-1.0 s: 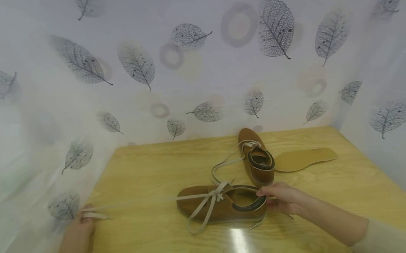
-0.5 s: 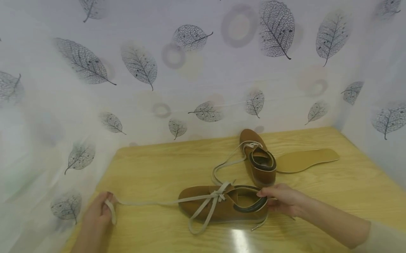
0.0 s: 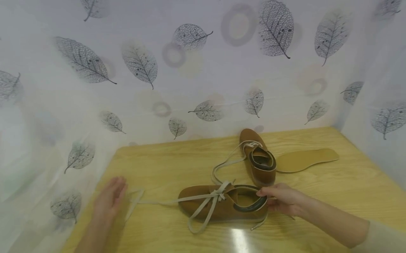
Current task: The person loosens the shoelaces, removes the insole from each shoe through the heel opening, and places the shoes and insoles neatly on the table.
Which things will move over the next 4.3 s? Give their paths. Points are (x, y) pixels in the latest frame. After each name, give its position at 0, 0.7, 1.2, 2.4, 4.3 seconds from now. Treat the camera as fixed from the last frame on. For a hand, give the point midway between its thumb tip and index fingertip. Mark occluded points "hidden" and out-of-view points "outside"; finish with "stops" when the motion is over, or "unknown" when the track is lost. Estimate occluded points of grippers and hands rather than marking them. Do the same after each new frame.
cream shoelace: (193, 200) (193, 200) (205, 199) (195, 192) (180, 194)

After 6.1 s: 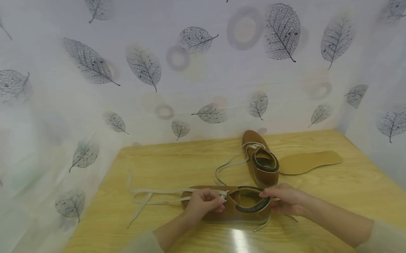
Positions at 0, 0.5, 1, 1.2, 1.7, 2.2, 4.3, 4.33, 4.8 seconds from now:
cream shoelace: (181, 197) (181, 197) (182, 197) (182, 197) (192, 188) (180, 184) (168, 203) (168, 203) (165, 205)
left hand: (223, 200) (223, 203) (226, 197) (219, 195) (194, 179) (161, 173) (106, 194) (106, 194) (130, 180)

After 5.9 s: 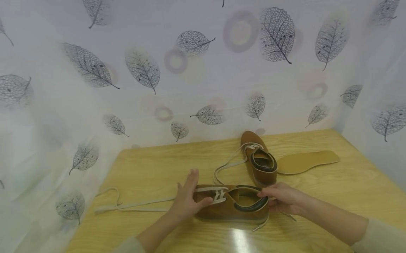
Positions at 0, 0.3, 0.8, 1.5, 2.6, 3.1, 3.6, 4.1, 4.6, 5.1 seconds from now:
tan insole: hidden hidden hidden hidden hidden (248, 197) (250, 193) (258, 190) stops
left hand: (205, 184) (215, 194) (217, 197) unknown
right hand: (258, 198) (259, 196) (254, 189) (250, 198) unknown

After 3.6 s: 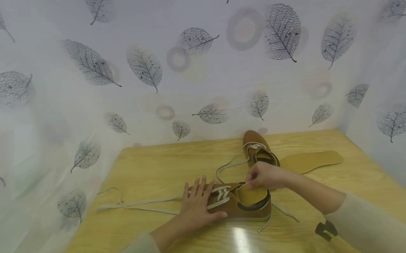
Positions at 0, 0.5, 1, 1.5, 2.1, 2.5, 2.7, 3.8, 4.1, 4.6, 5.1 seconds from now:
tan insole: (252, 193) (261, 191) (260, 192) (261, 191) (262, 192) (265, 191) (268, 191) (282, 192) (285, 191) (311, 189) (329, 193)
right hand: (248, 188) (265, 185) (263, 184) (261, 200) (274, 199) (279, 195) (271, 198) (281, 198) (280, 199) (314, 196) (334, 199)

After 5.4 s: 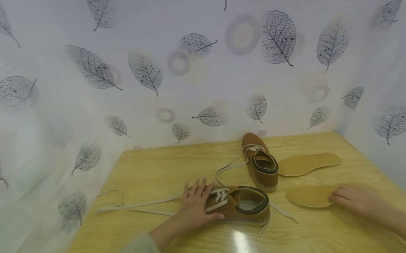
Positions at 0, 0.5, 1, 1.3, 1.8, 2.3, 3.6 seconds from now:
brown leather shoe: (226, 204) (226, 204) (226, 204) (226, 204) (225, 204) (219, 195) (225, 165)
cream shoelace: (164, 207) (164, 207) (164, 207) (164, 207) (164, 207) (164, 206) (167, 190)
left hand: (218, 199) (221, 199) (239, 220) (245, 219) (247, 215) (233, 203) (222, 167)
right hand: (337, 200) (333, 203) (316, 198) (286, 189) (251, 190) (241, 186) (236, 168)

